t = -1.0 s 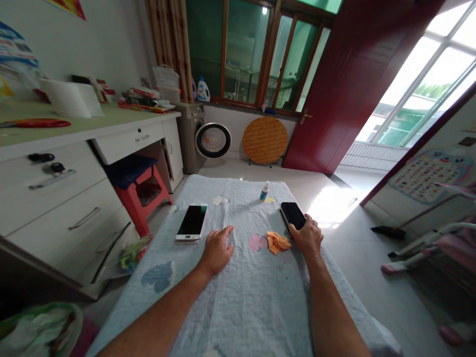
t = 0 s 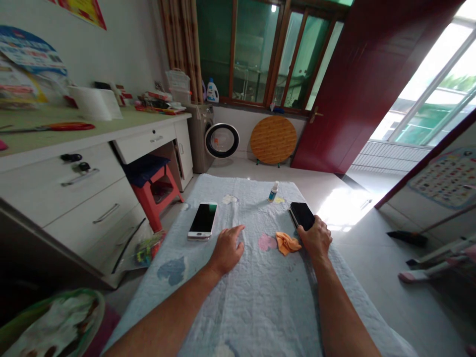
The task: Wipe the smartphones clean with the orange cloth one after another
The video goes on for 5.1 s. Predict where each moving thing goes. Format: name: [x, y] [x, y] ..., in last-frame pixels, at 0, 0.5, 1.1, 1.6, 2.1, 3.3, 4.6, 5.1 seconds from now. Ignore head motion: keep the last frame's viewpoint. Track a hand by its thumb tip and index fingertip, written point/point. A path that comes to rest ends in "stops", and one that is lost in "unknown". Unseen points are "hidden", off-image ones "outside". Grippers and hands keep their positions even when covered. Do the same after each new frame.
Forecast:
white smartphone: [203, 218] [203, 218] [206, 218] [207, 214] [244, 230] [254, 239] [253, 235] [253, 235]
orange cloth: [287, 243] [287, 243] [280, 240] [279, 238] [269, 234] [273, 236] [264, 245] [260, 247]
left hand: [240, 243]/[246, 227] [216, 222]/[207, 208] [214, 225]/[201, 213] [213, 221]/[201, 207] [246, 244]/[242, 226] [260, 254]/[257, 233] [257, 244]/[261, 240] [264, 250]/[263, 239]
right hand: [301, 225]/[315, 216] [285, 227]/[285, 217] [278, 241]/[278, 227] [282, 240]/[279, 236] [270, 237]/[269, 240] [274, 236]/[274, 233] [263, 243]/[263, 236] [263, 241]/[262, 241]

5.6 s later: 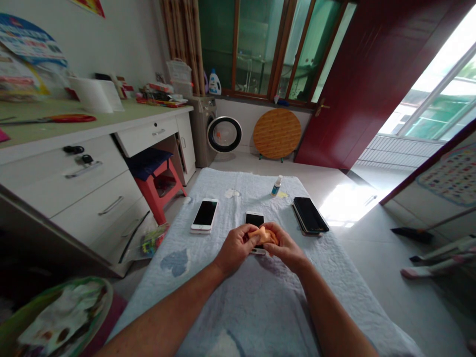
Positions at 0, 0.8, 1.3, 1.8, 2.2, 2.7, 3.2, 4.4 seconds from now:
orange cloth: [263, 236] [261, 237] [265, 243] [267, 245] [269, 242] [272, 248] [262, 230] [256, 238]
left hand: [262, 237]/[263, 235] [258, 231]/[261, 230] [263, 236]/[258, 232] [265, 238]/[267, 244] [266, 248]/[265, 227] [262, 242]/[266, 236] [256, 246]/[250, 225] [256, 257]/[250, 231]
right hand: [263, 244]/[262, 233] [268, 247]/[261, 238] [272, 245]/[272, 239] [271, 238]/[271, 234] [271, 235]/[270, 233] [270, 236]/[269, 237] [262, 230]/[258, 227] [260, 240]/[251, 242]

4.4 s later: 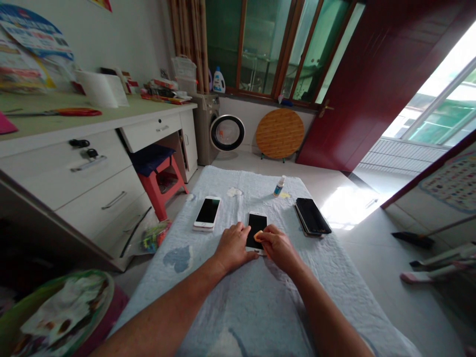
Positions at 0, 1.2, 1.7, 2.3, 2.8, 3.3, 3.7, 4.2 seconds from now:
orange cloth: [259, 237] [257, 242] [259, 240] [262, 212] [266, 248] [263, 216] [248, 212] [262, 212]
right hand: [262, 239]/[253, 241] [260, 244]/[253, 247] [261, 243]/[255, 244] [264, 214]/[260, 213] [268, 249]/[262, 251] [264, 216]/[261, 217] [251, 211]/[248, 213] [264, 212]/[260, 214]

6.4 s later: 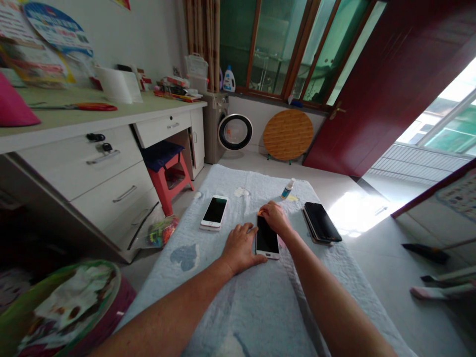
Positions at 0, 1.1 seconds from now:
orange cloth: [260, 212] [267, 227]
right hand: [264, 212]/[259, 213] [268, 229]/[262, 231]

